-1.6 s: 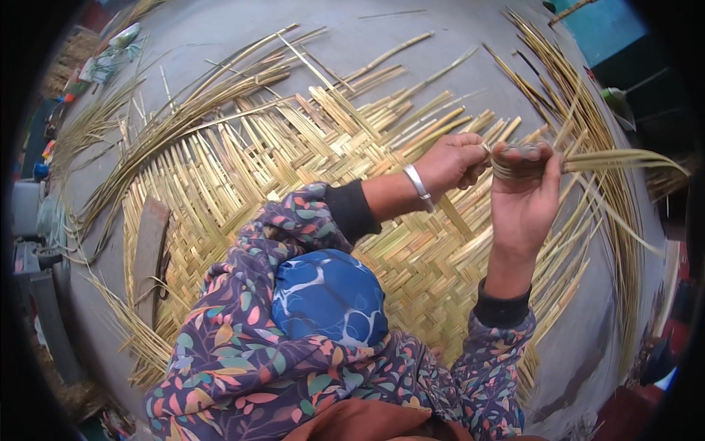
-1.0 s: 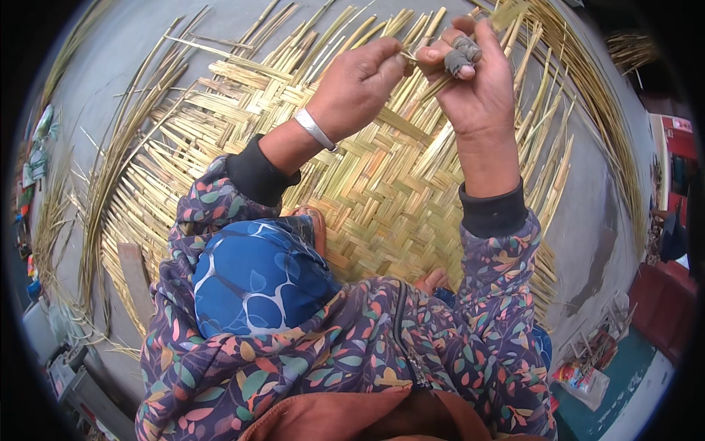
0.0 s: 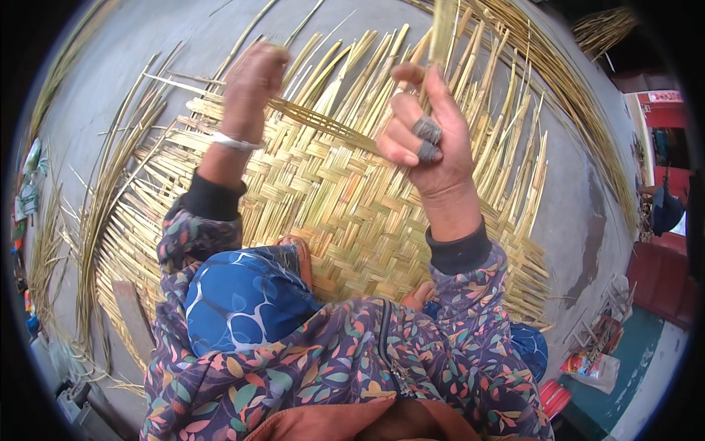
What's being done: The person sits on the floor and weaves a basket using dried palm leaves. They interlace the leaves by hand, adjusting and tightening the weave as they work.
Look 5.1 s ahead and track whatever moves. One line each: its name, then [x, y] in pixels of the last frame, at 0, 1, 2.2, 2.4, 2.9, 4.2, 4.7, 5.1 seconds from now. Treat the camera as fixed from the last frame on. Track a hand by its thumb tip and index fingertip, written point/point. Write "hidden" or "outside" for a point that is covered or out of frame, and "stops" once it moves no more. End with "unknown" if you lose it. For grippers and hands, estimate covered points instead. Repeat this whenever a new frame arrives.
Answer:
long pale palm strip: [443, 33] [277, 172] stops
flat yellow-green palm strip: [314, 119] [313, 116] [404, 82] [408, 84] [409, 90] [404, 87] [414, 90] [302, 85]
left hand: [272, 53]/[287, 58] [268, 99]/[279, 103] [399, 100]/[388, 102] [400, 106]/[381, 110] [393, 128]/[383, 123] [394, 114]/[392, 124] [387, 117]/[390, 116] [330, 103]/[333, 96]
right hand: [440, 69]/[398, 71] [386, 164]/[393, 150] [390, 144]/[396, 147] [392, 144]/[397, 148] [395, 147]/[399, 152] [389, 148]/[394, 152] [385, 143]/[389, 144] [379, 150]/[384, 146]

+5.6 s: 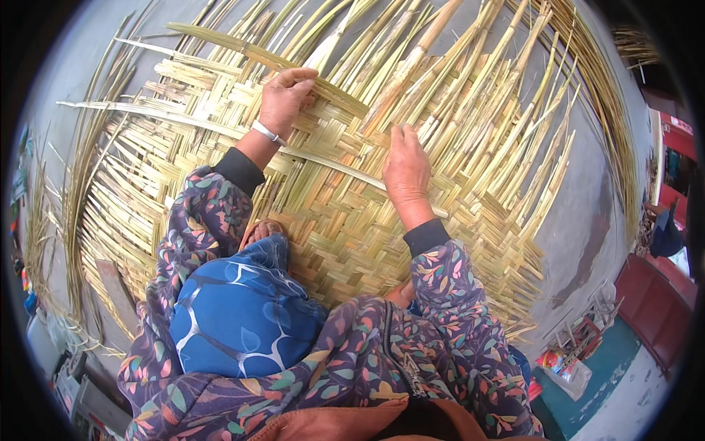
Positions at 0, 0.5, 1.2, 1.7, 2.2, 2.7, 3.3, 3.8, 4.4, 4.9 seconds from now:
flat yellow-green palm strip: [281, 65] [271, 69] [323, 42] [369, 34] [398, 35] [380, 34] [274, 27] [248, 54] [250, 50] [292, 20]
left hand: [311, 79]/[316, 73] [296, 78]/[302, 73] [322, 53]/[329, 53] [362, 67]/[350, 54] [370, 72]/[355, 60] [355, 58]/[359, 51] [296, 33]/[300, 31] [267, 54]/[270, 58] [256, 42]/[265, 44] [292, 33]/[288, 29]
right hand: [397, 147]/[398, 126] [389, 132]/[387, 126] [354, 100]/[364, 100] [363, 98]/[371, 94] [366, 99]/[378, 93] [355, 101]/[364, 91] [355, 101]/[363, 91] [358, 115]/[356, 111] [293, 82]/[307, 79] [304, 70]/[315, 74]

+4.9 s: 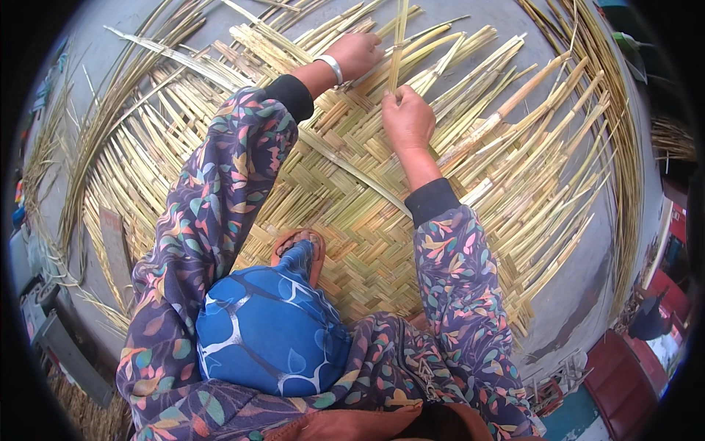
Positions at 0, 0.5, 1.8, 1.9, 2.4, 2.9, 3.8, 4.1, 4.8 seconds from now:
long pale palm strip: [308, 138] [308, 138] [308, 138] [308, 138] [308, 138] [293, 110] [564, 236] [539, 208] [549, 212]
flat yellow-green palm strip: [399, 44] [432, 62] [317, 50] [320, 51] [317, 49] [317, 49] hidden hidden hidden
left hand: [384, 52]/[378, 45] [395, 71]/[381, 62] [340, 63]/[337, 57] [338, 64]/[336, 60] [306, 84]/[303, 84] [333, 131]/[339, 132] [558, 200]/[576, 205] [511, 188]/[527, 181] [483, 182]/[476, 168]
right hand: [387, 95]/[394, 101] [397, 95]/[408, 96] [382, 117]/[380, 103] [380, 120]/[378, 110] [359, 155]/[366, 140] [365, 172]/[367, 176] [562, 238]/[551, 230] [536, 224]/[537, 225] [538, 215]/[537, 209]

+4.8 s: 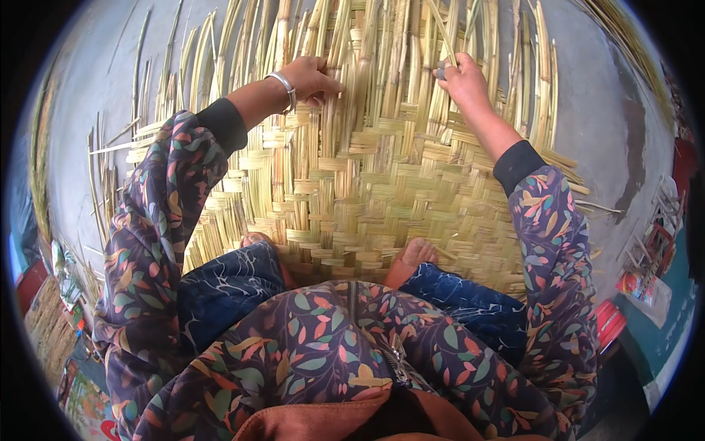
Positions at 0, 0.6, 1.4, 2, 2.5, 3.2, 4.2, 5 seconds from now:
long pale palm strip: [449, 50] [439, 51] [440, 54] [444, 53] [441, 92] [464, 125] stops
broad cream palm strip: hidden hidden hidden hidden [345, 100] [347, 92] [335, 101] [343, 77]
left hand: [342, 88]/[329, 84] [335, 83]/[322, 82] [342, 101]/[322, 97] [342, 95]/[330, 89] [325, 93]/[338, 87] [320, 145]/[318, 143] [316, 150]/[316, 148] [322, 154]/[324, 150]
right hand: [444, 62]/[444, 61] [438, 62]/[444, 56] [437, 63]/[448, 60] [444, 60]/[450, 57] [472, 111]/[475, 90] [422, 209]/[417, 203] [415, 211]/[408, 210] [415, 211]/[408, 212]

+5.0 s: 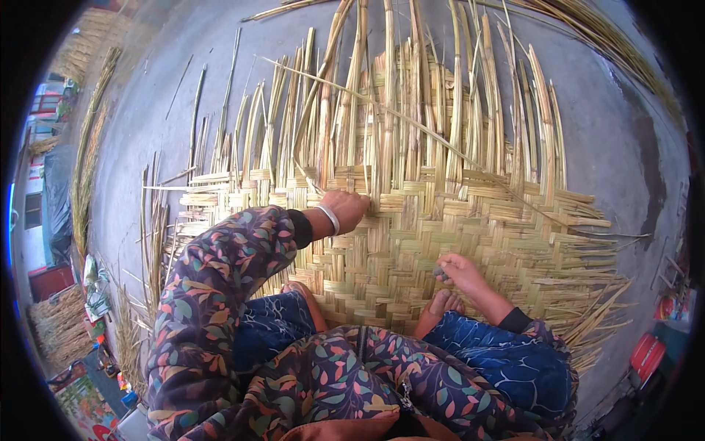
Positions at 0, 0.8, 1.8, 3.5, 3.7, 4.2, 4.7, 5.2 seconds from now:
broad cream palm strip: [371, 138] [372, 138] [368, 152] [339, 170] [344, 167] [338, 177] [332, 180] [332, 182]
left hand: [355, 212]/[357, 208] [352, 215]/[356, 207] [350, 207]/[352, 203] [375, 268]/[367, 261] [379, 303]/[373, 287] [342, 244]/[334, 238] [334, 249]/[340, 250] [343, 245]/[339, 247]
right hand: [442, 264]/[436, 265] [443, 263]/[437, 265] [446, 259]/[438, 262] [441, 251]/[436, 257] [371, 215]/[373, 222] [341, 211]/[339, 217] [334, 212]/[331, 216] [328, 218]/[335, 215]

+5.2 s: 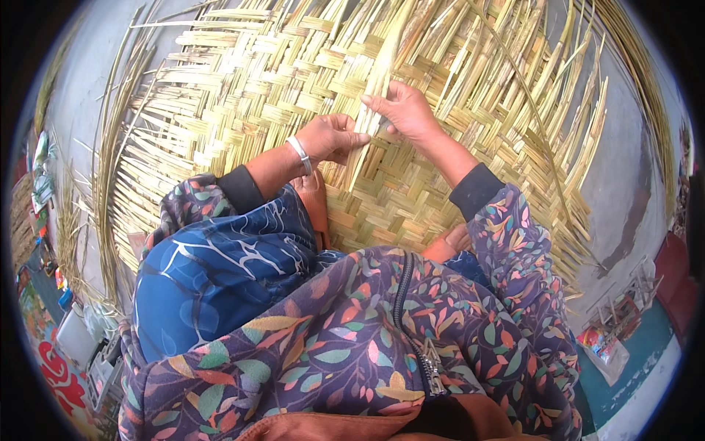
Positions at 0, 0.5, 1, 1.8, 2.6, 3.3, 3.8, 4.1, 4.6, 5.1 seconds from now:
broad cream palm strip: [383, 61] [396, 65] [407, 75] [410, 80] [437, 68] [437, 62] [427, 48] [437, 47] [443, 42] [436, 50]
left hand: [366, 135]/[358, 137] [382, 145]/[379, 153] [390, 155]/[386, 164] [394, 154]/[392, 164] [387, 129]/[395, 117] [389, 123]/[389, 115] [442, 49]/[430, 38] [448, 49]/[437, 44] [437, 56]/[424, 42] [396, 103]/[392, 98]
right hand: [363, 97]/[369, 98] [379, 110]/[379, 108] [390, 127]/[390, 129] [387, 135]/[393, 138] [411, 94]/[425, 104] [406, 98]/[420, 110] [398, 102]/[407, 106] [402, 91]/[411, 102] [406, 89]/[417, 99] [411, 87]/[422, 98]

